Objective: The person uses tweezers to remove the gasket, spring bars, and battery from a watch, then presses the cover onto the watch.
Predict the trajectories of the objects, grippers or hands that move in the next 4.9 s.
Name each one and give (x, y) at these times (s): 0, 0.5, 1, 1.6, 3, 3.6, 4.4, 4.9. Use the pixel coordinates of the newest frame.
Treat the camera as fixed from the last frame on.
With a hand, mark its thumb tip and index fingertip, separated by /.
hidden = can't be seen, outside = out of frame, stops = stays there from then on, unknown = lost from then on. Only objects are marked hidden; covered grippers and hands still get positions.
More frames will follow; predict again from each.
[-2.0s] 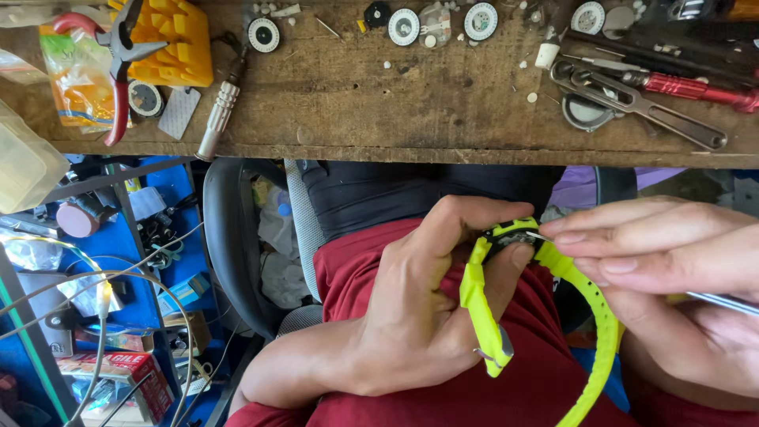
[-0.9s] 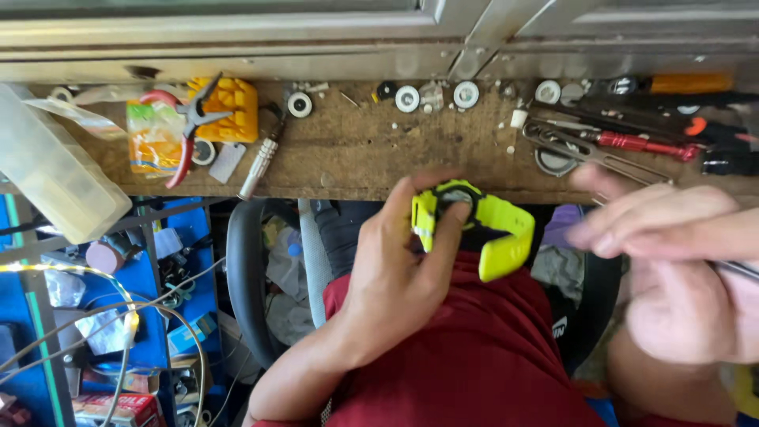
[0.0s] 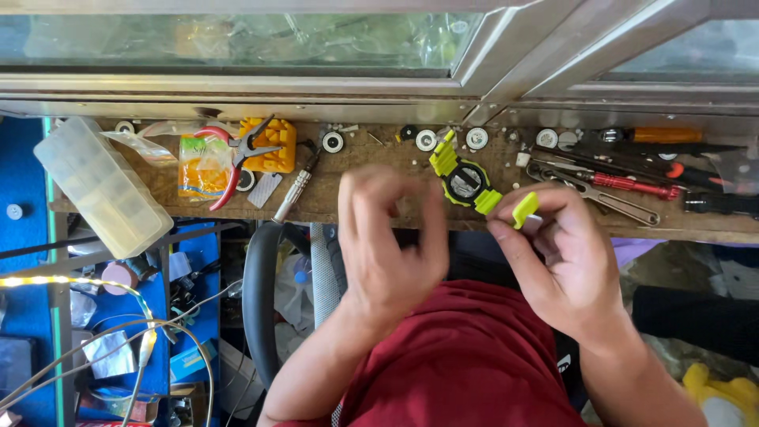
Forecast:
neon yellow digital watch: (466, 183) (464, 187) (461, 199) (461, 194) stops
metal tweezers: (536, 219) (602, 250) (676, 284) (577, 213) (559, 203) (571, 191) (557, 206) (538, 216)
left hand: (433, 185)/(416, 188) (490, 208)/(458, 154) (501, 226)/(457, 201) (505, 215)/(455, 215) (502, 213)/(457, 210) (508, 210)/(465, 208) (503, 211)/(466, 196) (492, 207)/(466, 197)
right hand: (503, 227)/(514, 215) (487, 264)/(502, 261) (610, 278)/(571, 264) (523, 201)/(526, 197) (500, 197)/(504, 203) (507, 191)/(515, 188) (495, 186)/(502, 189) (488, 190)/(492, 193)

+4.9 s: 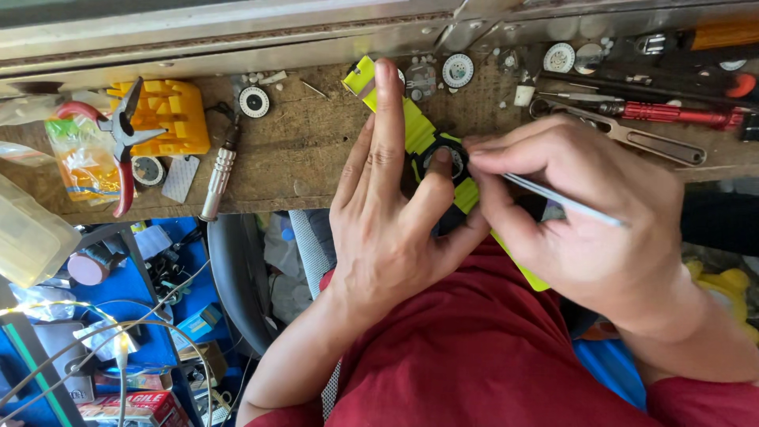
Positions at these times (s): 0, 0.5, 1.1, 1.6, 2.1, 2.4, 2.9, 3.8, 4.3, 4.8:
neon yellow digital watch: (442, 163) (441, 163) (437, 165) (437, 165) (441, 165) (444, 166) (442, 165) (443, 172) (443, 171) (435, 179)
metal tweezers: (548, 195) (540, 213) (525, 216) (545, 219) (580, 171) (565, 191) (565, 193) (573, 179) (615, 207) (482, 212)
left hand: (480, 178)/(445, 165) (494, 186)/(441, 163) (488, 183)/(441, 172) (484, 184)/(439, 176) (498, 181)/(436, 170) (491, 181)/(433, 166) (489, 178)/(439, 161) (503, 183)/(432, 172) (502, 184)/(422, 150) (459, 201)/(407, 130)
right hand: (473, 158)/(479, 164) (487, 183)/(477, 176) (476, 181)/(464, 177) (486, 177)/(473, 178) (497, 154)/(500, 156) (486, 157)/(489, 159) (486, 159)/(493, 162) (497, 158)/(495, 165) (519, 174)/(541, 171) (443, 222)/(464, 184)

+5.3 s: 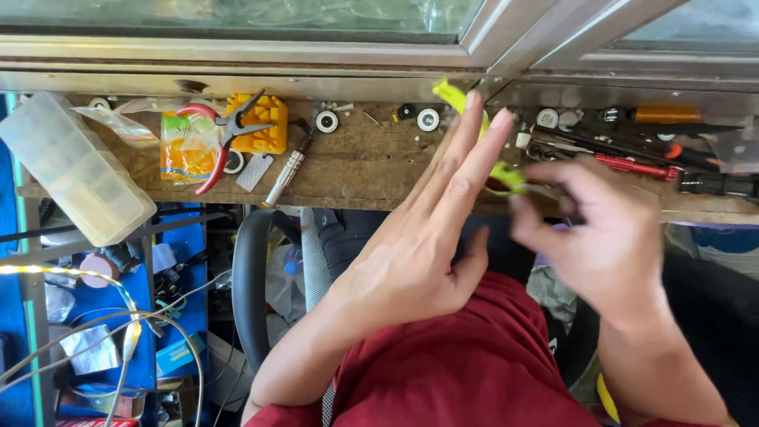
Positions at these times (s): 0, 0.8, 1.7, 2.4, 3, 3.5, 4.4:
neon yellow digital watch: (492, 164) (546, 203) (538, 209) (539, 213) (530, 212) (529, 219) (464, 196)
metal tweezers: (540, 192) (611, 210) (609, 215) (610, 225) (602, 225) (607, 230) (614, 353)
left hand: (465, 234)/(501, 126) (520, 235)/(482, 159) (511, 232)/(508, 210) (511, 236)/(512, 214) (503, 234)/(503, 206) (494, 239)/(499, 208) (444, 211)/(439, 149)
right hand: (515, 199)/(525, 175) (560, 220)/(557, 196) (554, 229)/(556, 200) (553, 231)/(557, 208) (546, 235)/(554, 211) (543, 243)/(562, 212) (546, 292)/(562, 288)

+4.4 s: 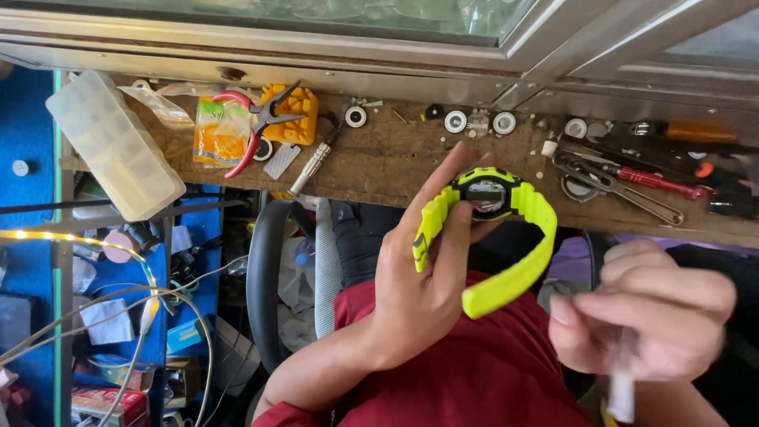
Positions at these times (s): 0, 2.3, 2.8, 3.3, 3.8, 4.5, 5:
neon yellow digital watch: (485, 195) (514, 217) (505, 236) (511, 227) (490, 217) (509, 219) (518, 222)
metal tweezers: (624, 362) (711, 251) (621, 282) (598, 302) (574, 324) (585, 284) hidden
left hand: (464, 208)/(463, 146) (496, 241)/(498, 168) (481, 251)/(496, 180) (487, 248)/(496, 189) (477, 234)/(480, 195) (497, 246)/(492, 202) (507, 248)/(501, 202)
right hand: (559, 297)/(575, 294) outside/(740, 262) (566, 262)/(592, 256) (642, 319)/(684, 323) (529, 286)/(553, 292) (532, 263)/(541, 257) unknown

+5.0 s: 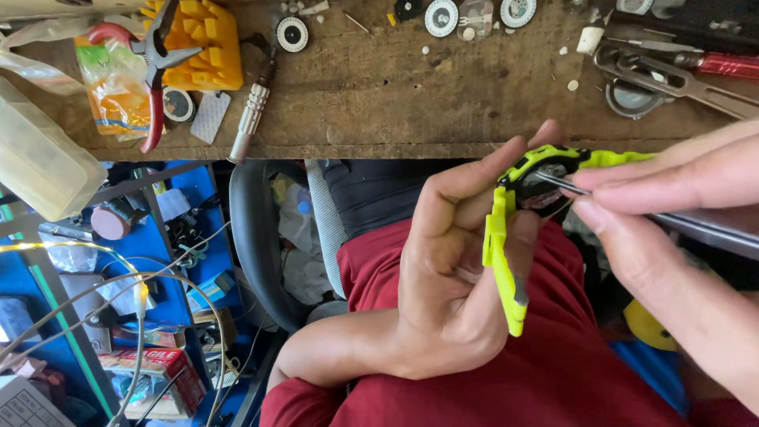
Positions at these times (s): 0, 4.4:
neon yellow digital watch: (542, 181) (524, 195)
left hand: (525, 222)/(515, 152) (512, 231)/(508, 162)

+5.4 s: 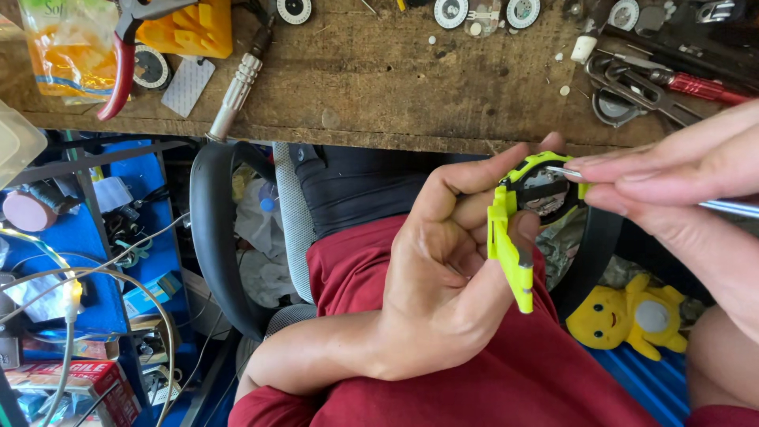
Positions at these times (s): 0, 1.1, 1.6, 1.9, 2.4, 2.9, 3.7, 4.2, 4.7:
neon yellow digital watch: (542, 190) (529, 181) (521, 178) (522, 182) (530, 188) stops
metal tweezers: (670, 196) (674, 222) (669, 231) (658, 235) (673, 253) (652, 239) (669, 201) (666, 204) (662, 208)
left hand: (531, 229)/(526, 162) (516, 222)/(512, 162) (518, 231)/(503, 169) (519, 225)/(505, 169) (526, 226)/(516, 172) (527, 212)/(513, 170) (534, 209)/(521, 170) (533, 204)/(520, 162) (532, 215)/(518, 172)
right hand: (662, 191)/(590, 180) (666, 220)/(599, 189) (596, 226)/(567, 182) (596, 257)/(590, 230) (600, 248)/(581, 207) (581, 237)/(590, 224) (642, 208)/(576, 195) unknown

